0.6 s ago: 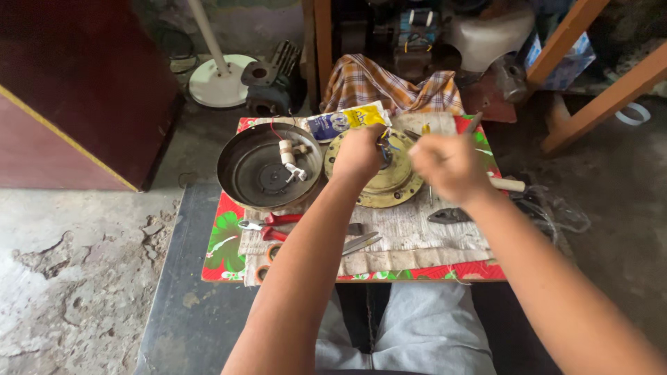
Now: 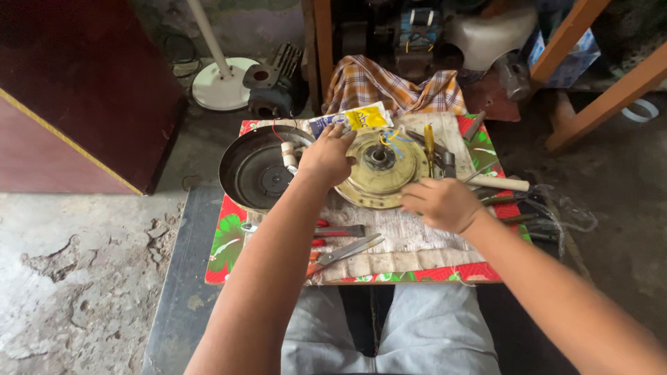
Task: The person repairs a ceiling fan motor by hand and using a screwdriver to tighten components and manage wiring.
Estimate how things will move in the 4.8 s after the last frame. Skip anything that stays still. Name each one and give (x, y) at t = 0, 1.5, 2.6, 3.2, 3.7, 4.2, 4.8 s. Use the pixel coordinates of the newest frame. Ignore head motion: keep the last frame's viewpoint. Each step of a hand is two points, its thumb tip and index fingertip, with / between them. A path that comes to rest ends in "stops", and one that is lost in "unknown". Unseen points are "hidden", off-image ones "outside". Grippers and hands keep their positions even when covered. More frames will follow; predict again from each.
green-handled screwdriver: (461, 184) (427, 170) (410, 169) (394, 171) (401, 174) (413, 171) (409, 170)
left hand: (353, 161)/(353, 132) (397, 184)/(369, 165) (396, 184)/(368, 170) (382, 180)/(369, 171) (395, 184)/(369, 170) (395, 185)/(370, 171) (388, 182)/(369, 169)
right hand: (411, 209)/(408, 206) (458, 116)/(452, 144) (429, 127)/(435, 149) (389, 121)/(395, 152) (421, 123)/(411, 150) (449, 113)/(436, 138) (411, 137)/(403, 164)

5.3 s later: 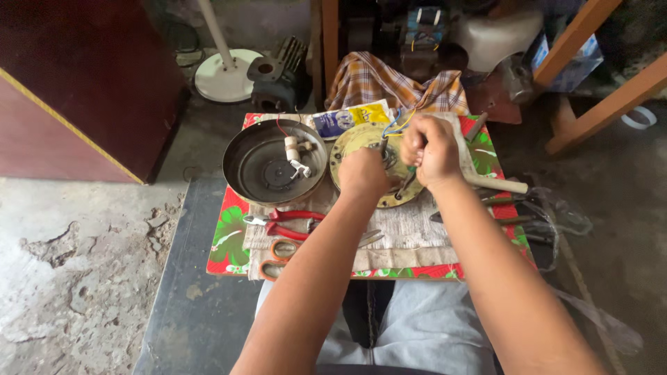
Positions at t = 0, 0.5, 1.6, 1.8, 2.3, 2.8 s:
green-handled screwdriver: (415, 168) (408, 166) (405, 161) (404, 167) (452, 171) (452, 192)
left hand: (401, 184)/(376, 171) (401, 183)/(375, 170) (398, 183)/(375, 169) (397, 183)/(377, 169) (383, 190)/(359, 143) (385, 206)/(376, 145)
right hand: (422, 116)/(424, 141) (425, 102)/(417, 141) (406, 111)/(400, 134) (403, 121)/(408, 143) (474, 124)/(461, 147) (432, 189)/(438, 201)

